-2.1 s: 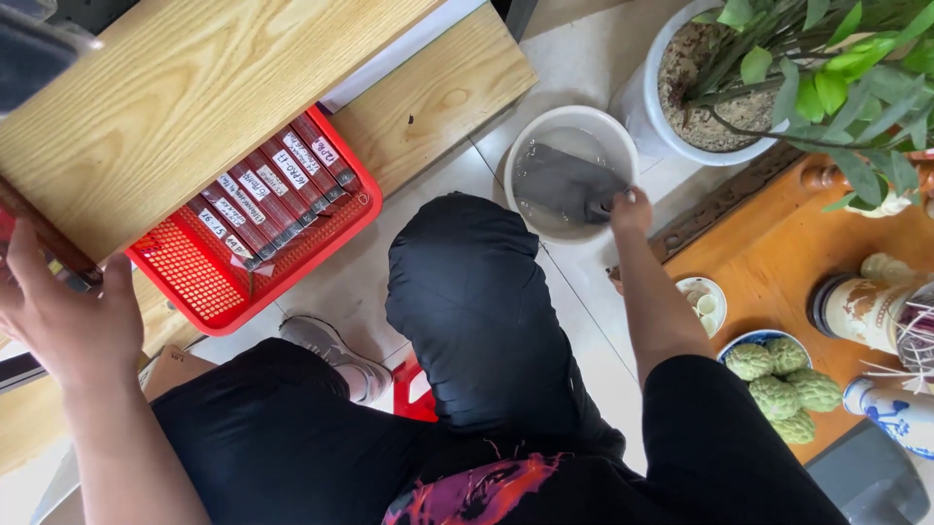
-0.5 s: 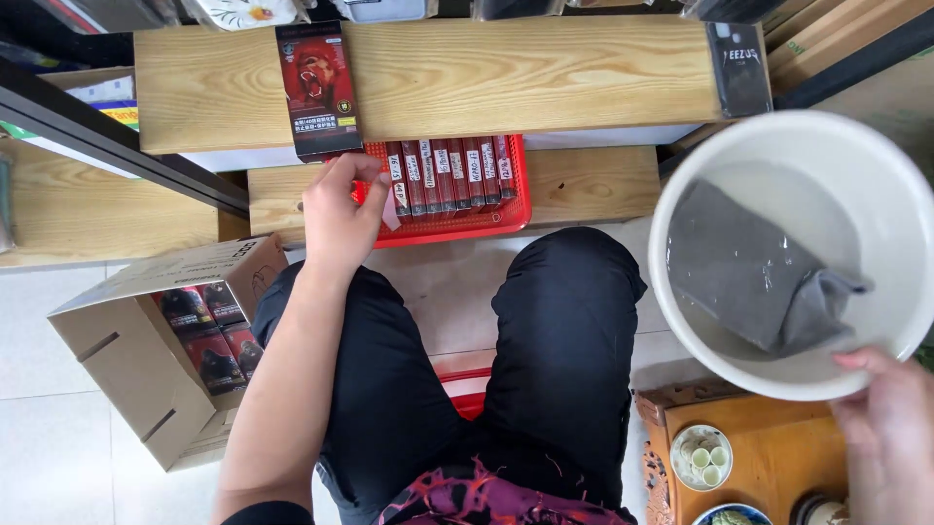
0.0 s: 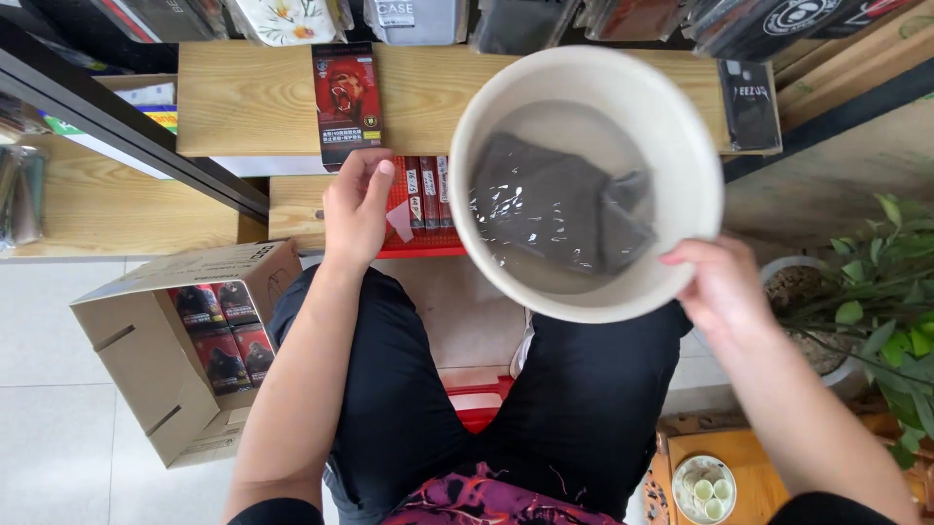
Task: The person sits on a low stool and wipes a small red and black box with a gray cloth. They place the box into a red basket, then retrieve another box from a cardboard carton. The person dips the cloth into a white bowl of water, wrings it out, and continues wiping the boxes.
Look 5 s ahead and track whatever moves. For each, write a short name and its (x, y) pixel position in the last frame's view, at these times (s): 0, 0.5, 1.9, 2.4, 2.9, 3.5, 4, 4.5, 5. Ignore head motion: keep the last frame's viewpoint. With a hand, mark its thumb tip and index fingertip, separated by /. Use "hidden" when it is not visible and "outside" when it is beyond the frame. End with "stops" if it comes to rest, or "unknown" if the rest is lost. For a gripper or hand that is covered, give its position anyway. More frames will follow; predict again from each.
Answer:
white plastic bowl: (585, 184) (488, 234) (484, 283) stops
gray cloth: (556, 207) (556, 207) (460, 288) (477, 303) (477, 302) (476, 284) (481, 297) (481, 295) (492, 284)
left hand: (384, 163)/(392, 158) (399, 174)/(397, 155) (403, 228)/(400, 207) (446, 263)/(438, 250) (477, 270)/(466, 277) (466, 243)/(483, 257) (473, 249)/(469, 265) (462, 276)/(455, 281) (482, 242)/(499, 270)
right hand: (662, 256)/(666, 233) (571, 287)/(571, 276) (488, 291)/(494, 286) (504, 285)/(508, 286) (486, 278)/(492, 283) (488, 246)/(476, 276) (480, 261)/(498, 278) (498, 267)/(505, 274) (492, 228)/(488, 255)

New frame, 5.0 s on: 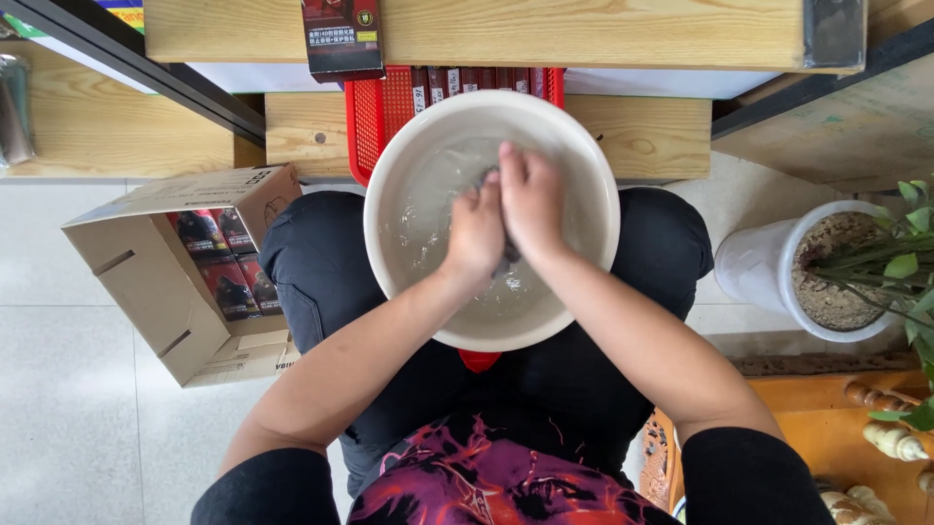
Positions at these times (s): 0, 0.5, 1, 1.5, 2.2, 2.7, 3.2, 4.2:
gray cloth: (502, 222) (488, 208) (508, 214) (492, 215) (501, 221) (500, 215) (487, 213) (486, 234)
left hand: (491, 173)/(510, 205) (480, 161)/(500, 190) (495, 176)/(515, 204) (482, 162)/(489, 190) (499, 195)/(484, 200) (482, 169)/(507, 195) (468, 156)/(492, 184) (484, 195)/(465, 208)
right hand: (503, 156)/(498, 188) (502, 169)/(490, 200) (515, 155)/(504, 186) (496, 179)/(502, 209) (515, 162)/(523, 187) (505, 148)/(495, 181) (499, 169)/(488, 202) (492, 206)/(510, 216)

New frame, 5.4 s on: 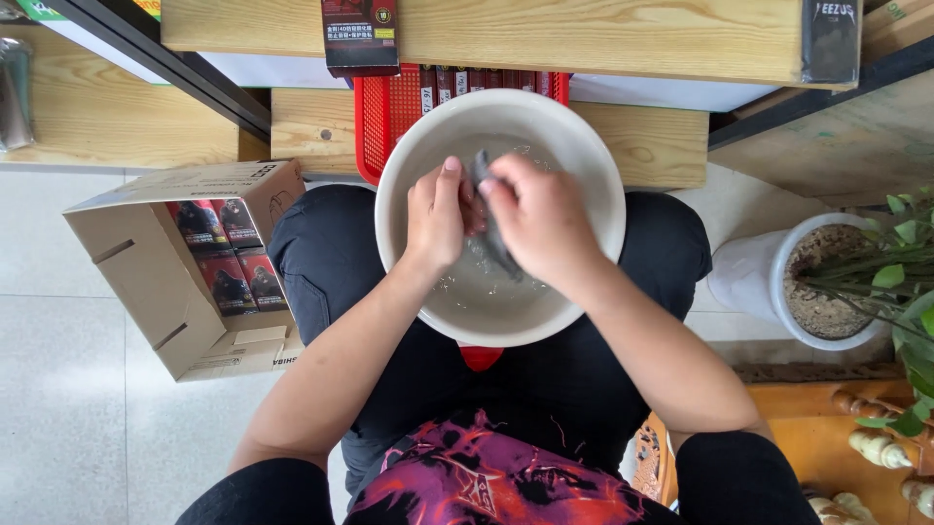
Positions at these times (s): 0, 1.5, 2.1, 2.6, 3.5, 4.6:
gray cloth: (492, 216) (495, 224) (496, 219) (493, 239) (492, 197) (508, 212)
left hand: (451, 164)/(471, 201) (486, 158)/(503, 191) (488, 156)/(507, 183) (466, 229)/(455, 217) (486, 154)/(507, 186) (504, 166)/(517, 199)
right hand: (489, 186)/(486, 180) (504, 168)/(500, 202) (502, 178)/(497, 208) (534, 233)/(536, 219) (505, 161)/(499, 193) (520, 142)/(509, 179)

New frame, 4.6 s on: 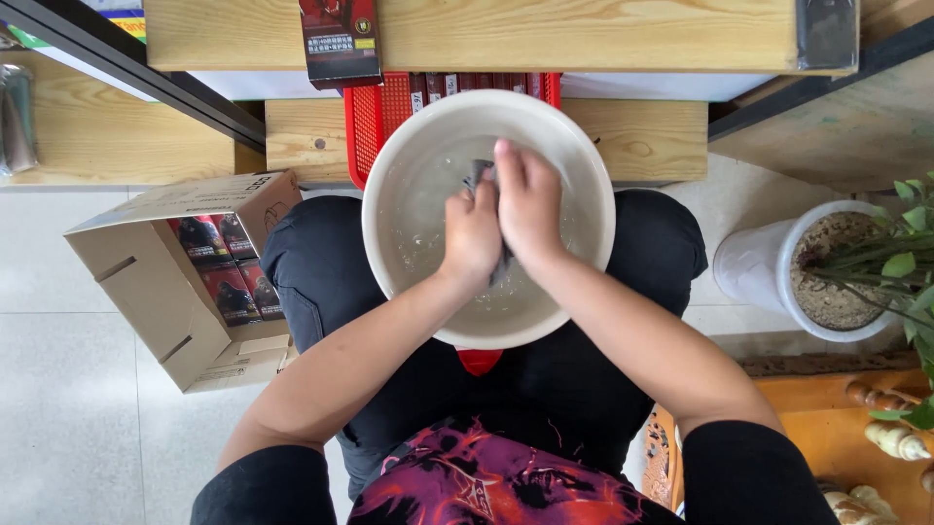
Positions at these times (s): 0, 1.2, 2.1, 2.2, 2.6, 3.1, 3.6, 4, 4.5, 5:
gray cloth: (495, 219) (477, 221) (492, 265) (491, 269) (498, 253) (503, 200) (467, 204) (483, 205) (503, 237) (482, 229)
left hand: (489, 172)/(504, 205) (474, 172)/(495, 195) (465, 246)/(461, 230) (464, 242)/(461, 231) (486, 257)/(496, 192) (504, 231)/(498, 199) (466, 186)/(477, 159) (467, 193)/(479, 151) (473, 247)/(518, 203) (454, 215)/(457, 223)
right hand: (500, 148)/(493, 186) (482, 186)/(482, 211) (519, 248)/(513, 235) (519, 252)/(514, 237) (513, 215)/(508, 218) (519, 169)/(517, 171) (500, 236)/(522, 184) (474, 233)/(492, 171) (494, 248)/(487, 228) (480, 240)/(496, 238)

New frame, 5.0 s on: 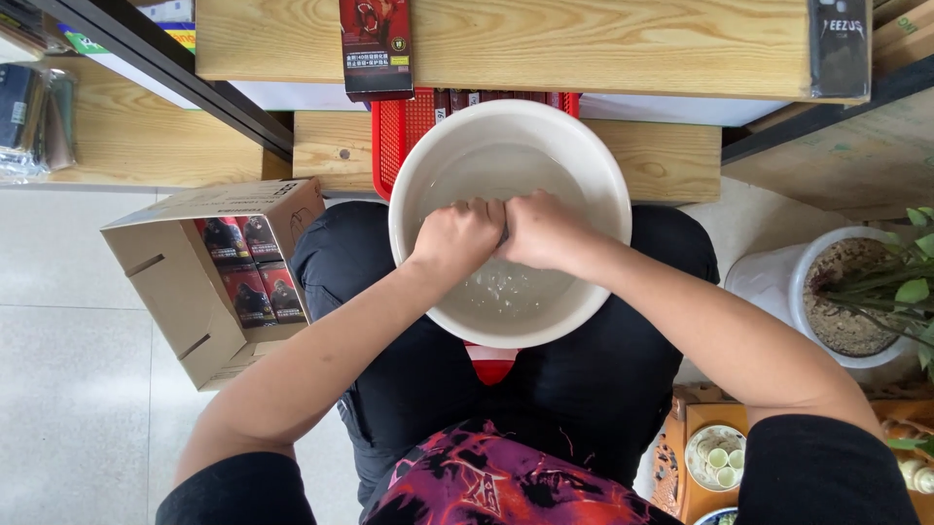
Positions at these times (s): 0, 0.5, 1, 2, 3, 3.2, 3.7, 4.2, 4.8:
gray cloth: (504, 233) (499, 226) (501, 234) (504, 287) (528, 291) (514, 277) (503, 244) (503, 253) (530, 248)
left hand: (476, 219)/(479, 226) (487, 238)/(487, 252) (505, 254)/(489, 253) (483, 306)/(471, 311) (511, 258)/(524, 243) (487, 251)/(489, 259) (513, 270)/(507, 270) (530, 282)/(507, 277) (528, 233)/(540, 202)
right hand: (501, 244)/(516, 242) (506, 199)/(522, 214) (519, 237)/(508, 220) (503, 311)/(512, 308) (508, 301)/(522, 293) (495, 295)/(521, 290) (518, 226)/(522, 230) (520, 222)/(528, 236) (520, 267)/(538, 253)

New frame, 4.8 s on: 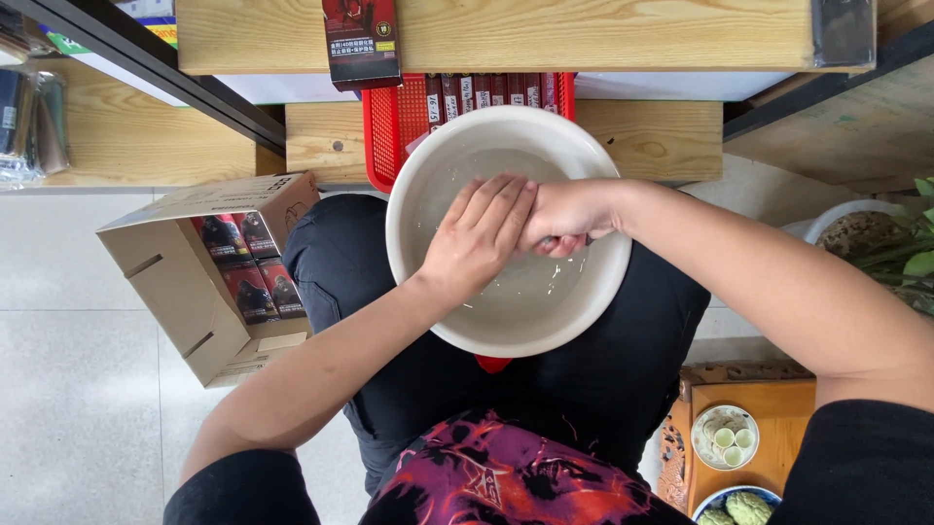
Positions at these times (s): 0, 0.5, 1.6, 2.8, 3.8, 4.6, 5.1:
white plastic bowl: (508, 230) (508, 230) (508, 230) (508, 230) (507, 227) (698, 113) (799, 223)
gray cloth: (522, 233) (493, 213) (473, 184) (456, 130) (464, 160) (378, 35) (460, 106)
left hand: (519, 218)/(530, 186) (505, 226)/(500, 230) (491, 197)/(462, 216) (453, 156)/(458, 171) (460, 179)/(458, 157) outside (448, 84)/(443, 83)
right hand: (513, 253)/(531, 238) (508, 191)/(512, 201) (459, 151)/(504, 175) (519, 150)/(527, 173) (564, 155)/(574, 150) (871, 105)/(878, 77) (846, 311)/(856, 293)

